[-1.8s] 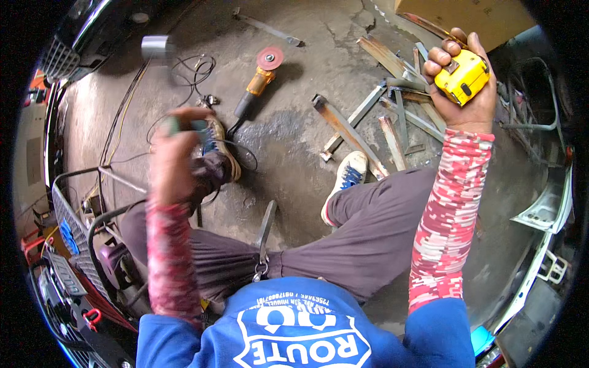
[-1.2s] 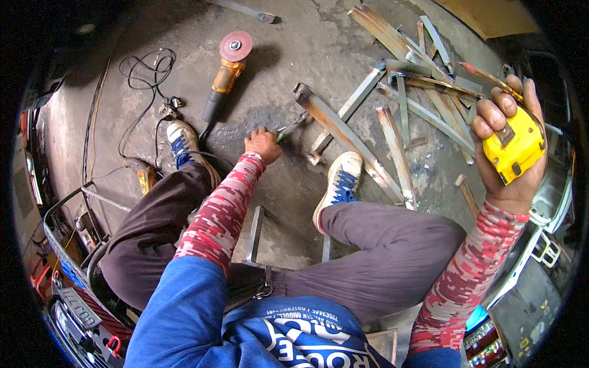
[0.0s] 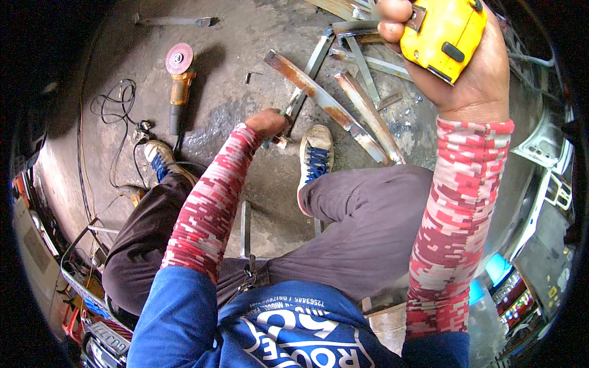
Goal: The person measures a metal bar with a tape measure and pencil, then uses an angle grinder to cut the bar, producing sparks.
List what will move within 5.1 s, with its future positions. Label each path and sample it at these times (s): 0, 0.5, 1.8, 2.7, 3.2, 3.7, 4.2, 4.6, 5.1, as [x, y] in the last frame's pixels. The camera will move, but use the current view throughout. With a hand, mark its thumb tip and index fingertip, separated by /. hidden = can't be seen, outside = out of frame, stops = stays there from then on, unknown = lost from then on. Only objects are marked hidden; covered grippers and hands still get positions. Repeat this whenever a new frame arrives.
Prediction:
yellow tape measure: [443, 37] [460, 51] [449, 29] [548, 251] [534, 125] [527, 96] [499, 51] [481, 37] [489, 37]
pencil: hidden hidden hidden [562, 195] outside hidden hidden hidden hidden
green-handled pliers: [276, 136] [329, 107] [321, 122] [247, 57] [264, 98] [276, 129] [282, 140] [278, 134] [240, 116]
long rusty metal bar: [327, 104] [330, 104] [326, 103] [319, 55] [323, 120] [317, 117] stops
left hand: [290, 124]/[286, 129] [331, 128]/[321, 135] [327, 141]/[321, 140] [227, 81]/[225, 75] [297, 135]/[293, 127] [260, 155]/[255, 145] [284, 145]/[287, 149] [280, 151]/[281, 152] [219, 132]/[216, 113]

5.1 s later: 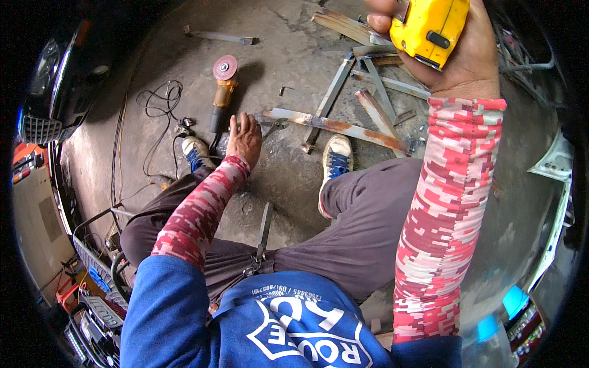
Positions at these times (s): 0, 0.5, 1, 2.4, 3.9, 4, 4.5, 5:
yellow tape measure: [430, 29] [432, 28] [442, 32] [473, 65] [188, 118] [207, 117] [176, 105] [167, 146]
pencil: hidden hidden hidden [424, 2] [145, 151] [147, 148] [161, 137] [126, 164]
green-handled pliers: [273, 128] [278, 133] [281, 123] [300, 170] [319, 140] stops
left hand: [253, 139]/[253, 123] [256, 128]/[255, 126] [251, 115]/[252, 114] [294, 187]/[290, 185] [162, 115]/[188, 97] [179, 113]/[218, 97] [166, 100]/[176, 86] [150, 141]/[157, 107]
right hand: outside outside outside [482, 2]/outside [200, 58]/[203, 77] [219, 62]/[220, 74] [179, 95]/[188, 97] [175, 142]/[170, 105]

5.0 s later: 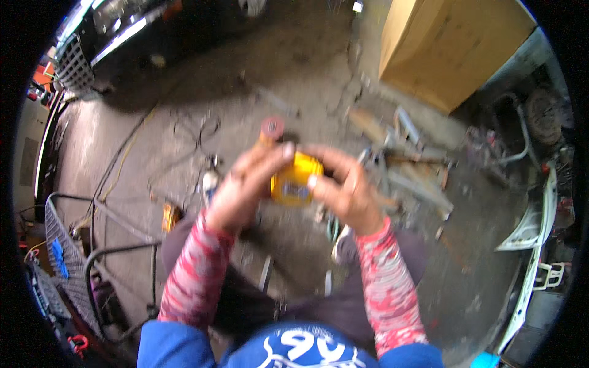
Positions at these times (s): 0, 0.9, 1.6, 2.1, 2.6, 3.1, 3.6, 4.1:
yellow tape measure: [295, 178] [303, 182] [259, 179] [267, 176] [269, 175] [267, 181] [269, 182] [273, 184]
pencil: [241, 173] [288, 187] [245, 179] [257, 172] [260, 172] [264, 183] [266, 186] [270, 188]
left hand: [288, 168]/[299, 146] [331, 206]/[312, 158] [263, 187]/[263, 180] [269, 181]/[267, 180] [271, 182]/[270, 180] [274, 189]/[274, 179] [277, 190]/[276, 180] [282, 194]/[280, 182]
right hand: [314, 179]/[302, 150] [315, 165]/[314, 165] [443, 185]/[439, 191] [355, 193]/[356, 189] [356, 195]/[356, 196] [349, 194]/[350, 194] stops

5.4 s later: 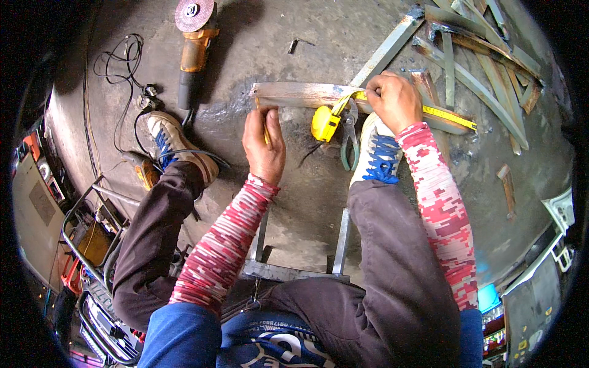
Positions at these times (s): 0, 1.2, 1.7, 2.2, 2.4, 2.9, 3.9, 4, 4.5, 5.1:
yellow tape measure: [324, 123] [234, 93] [249, 88] [293, 65] [347, 68] [344, 78] [232, 83] [235, 82] [234, 86] [243, 89]
pencil: [262, 121] [205, 73] [254, 86] [275, 92] [265, 79] [351, 61] [228, 83] [231, 82] [231, 88] [240, 95]
left hand: [278, 112]/[275, 109] [229, 76]/[218, 77] [265, 74]/[263, 64] [293, 91]/[296, 85] [292, 69]/[295, 62] [349, 92]/[360, 61] [253, 87]/[248, 81] [249, 88]/[245, 78] [245, 93]/[245, 81] [260, 94]/[251, 78]
right hand: [371, 90]/[374, 90] [369, 90]/[372, 89] [371, 90]/[374, 91] [370, 90]/[372, 91] [373, 91]/[373, 88] [383, 87]/[381, 81] [378, 86]/[377, 85] [374, 90]/[372, 89] [369, 91]/[368, 91] [367, 92]/[366, 90]

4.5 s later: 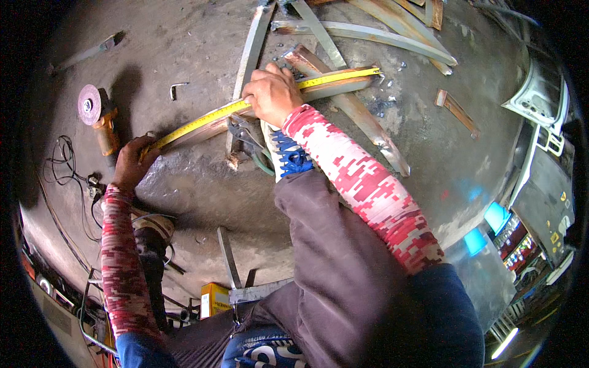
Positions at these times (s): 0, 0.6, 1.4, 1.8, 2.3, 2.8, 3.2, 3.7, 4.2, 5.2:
yellow tape measure: [144, 150] [149, 151] [140, 139] stops
pencil: [143, 154] [150, 156] [162, 131] [170, 133] [162, 133] [160, 134] [175, 138] [174, 130] [175, 125] [176, 120]
left hand: [155, 152]/[151, 142] [165, 148]/[153, 138] [168, 125]/[168, 114] [187, 126]/[188, 121] [168, 122]/[177, 117] [174, 124]/[177, 122] [194, 131]/[193, 127] [196, 127]/[198, 127] [197, 124]/[199, 124] [198, 122]/[199, 121]

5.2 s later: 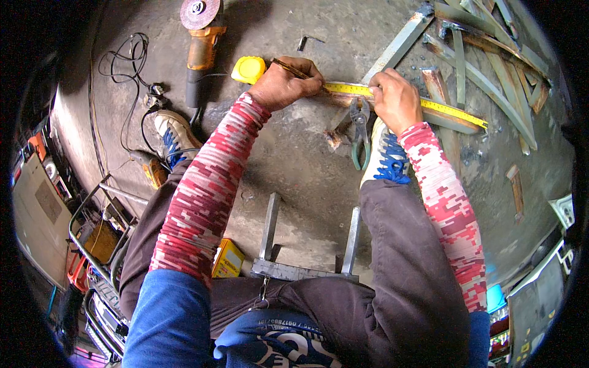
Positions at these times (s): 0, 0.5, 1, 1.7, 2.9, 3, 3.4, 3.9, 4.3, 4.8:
yellow tape measure: [248, 70] [248, 70] [253, 73] [341, 139] [437, 176] [435, 174] [419, 175] [418, 171] [307, 164] [286, 154]
pencil: [294, 71] [274, 65] [249, 74] [313, 136] [425, 164] [424, 165] [417, 173] [413, 175] [286, 159] [262, 141]
short grey metal bar: [459, 66] [459, 66] [459, 66] [459, 66] [459, 66] [459, 66] [459, 66] [459, 66] [459, 66] [455, 43]
left hand: [319, 84]/[318, 84] [304, 64]/[309, 64] [266, 83]/[253, 55] [352, 160]/[341, 132] [457, 177]/[445, 169] [451, 177]/[443, 171] [430, 174]/[419, 167] [430, 168]/[413, 157] [312, 144]/[306, 152] [282, 128]/[291, 142]
right hand: [374, 88]/[376, 87] [375, 86]/[375, 85] [380, 75]/[380, 70] [486, 152]/[488, 147] [471, 171]/[449, 154] [471, 172]/[449, 156] [471, 175]/[451, 160] [441, 167]/[427, 159] [450, 153]/[451, 145] [449, 54]/[461, 55]

